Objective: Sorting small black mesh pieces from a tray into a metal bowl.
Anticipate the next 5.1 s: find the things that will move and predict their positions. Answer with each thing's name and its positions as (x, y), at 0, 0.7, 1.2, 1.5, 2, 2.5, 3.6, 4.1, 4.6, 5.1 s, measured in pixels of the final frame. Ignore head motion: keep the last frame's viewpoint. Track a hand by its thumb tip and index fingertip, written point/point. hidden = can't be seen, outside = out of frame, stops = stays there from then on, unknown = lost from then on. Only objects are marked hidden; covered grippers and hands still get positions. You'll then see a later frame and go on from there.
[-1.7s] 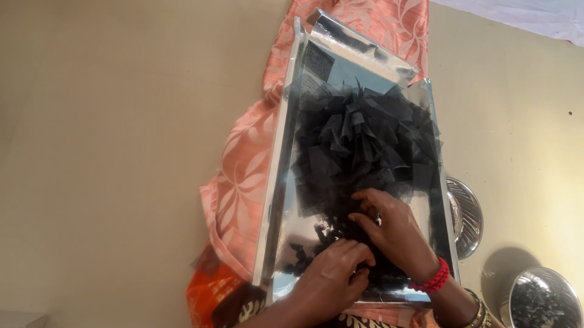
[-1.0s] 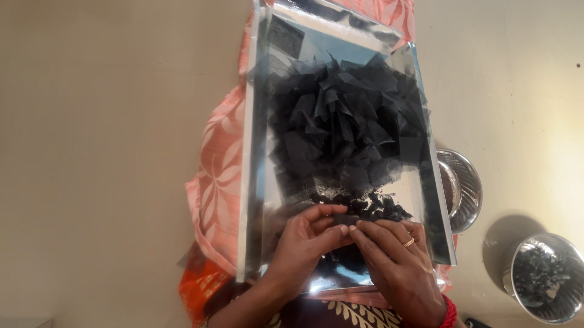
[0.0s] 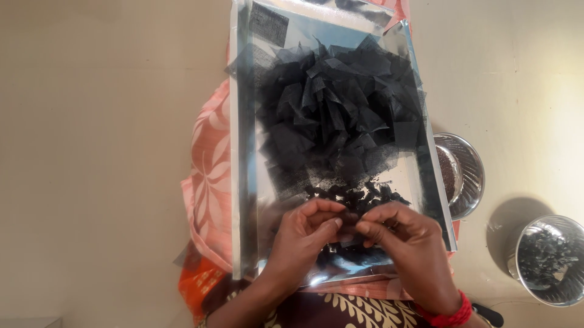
right hand: (364, 226)/(363, 222) (368, 225)/(363, 217) (445, 161)/(445, 152) (416, 154)/(412, 158) (447, 167)/(442, 162) (447, 190)/(435, 181) (375, 226)/(365, 215) (460, 172)/(460, 162) (388, 245)/(375, 222) (366, 241)/(356, 218)

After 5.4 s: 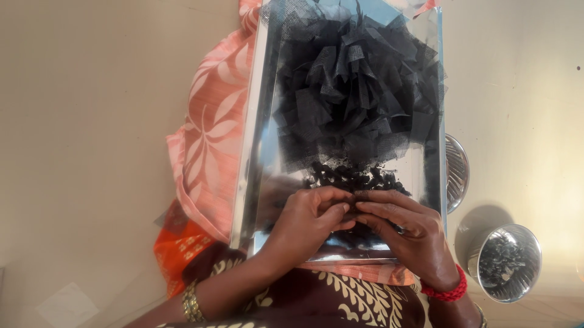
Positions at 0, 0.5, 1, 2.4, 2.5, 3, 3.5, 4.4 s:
small black mesh piece: (353, 206) (349, 208) (359, 205) (373, 208) (373, 210) (371, 210) (374, 222) (375, 226)
left hand: (346, 205)/(356, 200) (342, 210)/(350, 202) (351, 208)/(356, 196) (361, 215)/(361, 206) (361, 217)/(363, 207) (371, 223)/(365, 214) (364, 226)/(369, 209) (368, 230)/(371, 224)
right hand: (365, 223)/(359, 204) (360, 219)/(356, 207) (370, 216)/(367, 206) (386, 211)/(380, 201) (384, 212)/(379, 204) (372, 216)/(368, 211) (383, 222)/(372, 214) (383, 227)/(375, 225)

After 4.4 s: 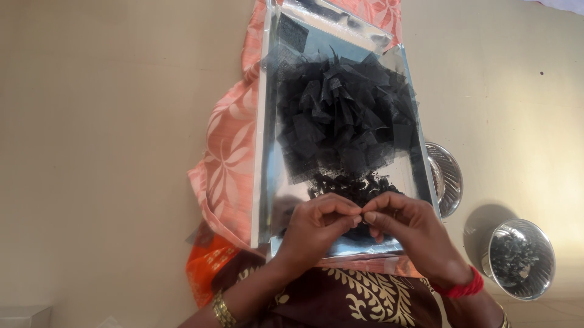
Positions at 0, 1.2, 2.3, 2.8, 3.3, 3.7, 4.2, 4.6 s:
small black mesh piece: hidden hidden hidden hidden hidden (314, 162) (345, 184) (342, 190)
left hand: (356, 220)/(358, 216) (358, 227)/(355, 223) (350, 224)/(346, 218) (362, 240)/(356, 233) (351, 249)/(354, 238) (357, 237)/(357, 228) (324, 197)/(337, 179) (338, 198)/(335, 184)
right hand: (370, 218)/(363, 218) (366, 217)/(364, 202) (358, 247)/(351, 206) (374, 229)/(361, 210) (315, 193)/(286, 174) (324, 175)/(322, 165) (364, 194)/(365, 167) (357, 202)/(355, 186)

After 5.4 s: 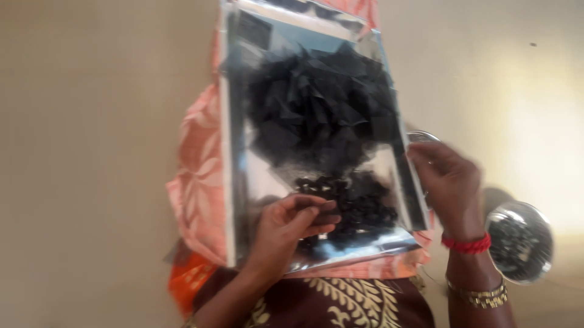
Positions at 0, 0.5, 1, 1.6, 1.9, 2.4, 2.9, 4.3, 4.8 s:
small black mesh piece: (324, 212) (335, 221) (336, 223) (338, 222) (339, 221) (339, 220) (330, 220) (334, 218) (336, 217)
left hand: (314, 207)/(325, 202) (326, 212)/(340, 207) (326, 213)/(339, 210) (327, 213)/(341, 209) (327, 214)/(341, 210) (326, 213)/(340, 211) (322, 215)/(338, 213) (323, 213)/(337, 208) (323, 212)/(339, 208)
right hand: (413, 157)/(411, 148) (410, 164)/(399, 160) (411, 172)/(409, 168) (418, 175)/(411, 164) (419, 179)/(416, 175) (363, 214)/(351, 207) (348, 221)/(333, 211) (362, 214)/(350, 200) (350, 221)/(336, 207)

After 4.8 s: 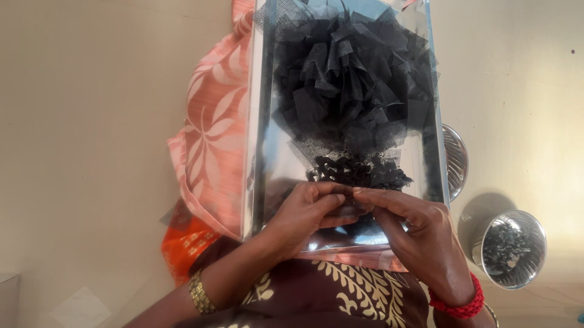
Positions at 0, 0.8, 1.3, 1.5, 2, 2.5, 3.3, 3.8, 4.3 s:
left hand: (343, 194)/(359, 192) (341, 195)/(356, 193) (341, 196)/(357, 195) (341, 196)/(353, 195) (340, 199)/(344, 199) (351, 207)/(354, 191) (354, 214)/(361, 203) (353, 208)/(351, 187) (347, 200)/(355, 193)
right hand: (375, 208)/(362, 190) (474, 167)/(470, 151) (365, 217)/(360, 201) (362, 216)/(357, 204) (355, 215)/(354, 204) (366, 208)/(365, 207) (371, 214)/(368, 209) (360, 217)/(357, 182) (368, 207)/(363, 201)

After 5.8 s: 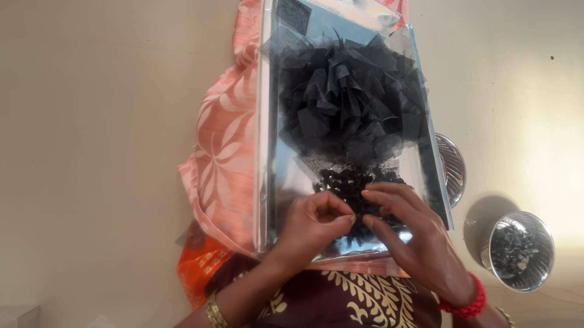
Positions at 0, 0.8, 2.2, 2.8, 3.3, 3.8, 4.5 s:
left hand: (350, 221)/(348, 217) (364, 233)/(364, 228) (356, 230)/(353, 225) (361, 245)/(355, 240) (357, 238)/(357, 230) (351, 241)/(347, 234) (336, 195)/(343, 188)
right hand: (368, 225)/(364, 200) (376, 225)/(372, 213) (380, 229)/(390, 186) (367, 228)/(366, 211) (363, 257)/(356, 224) (352, 195)/(352, 172) (363, 201)/(358, 186)

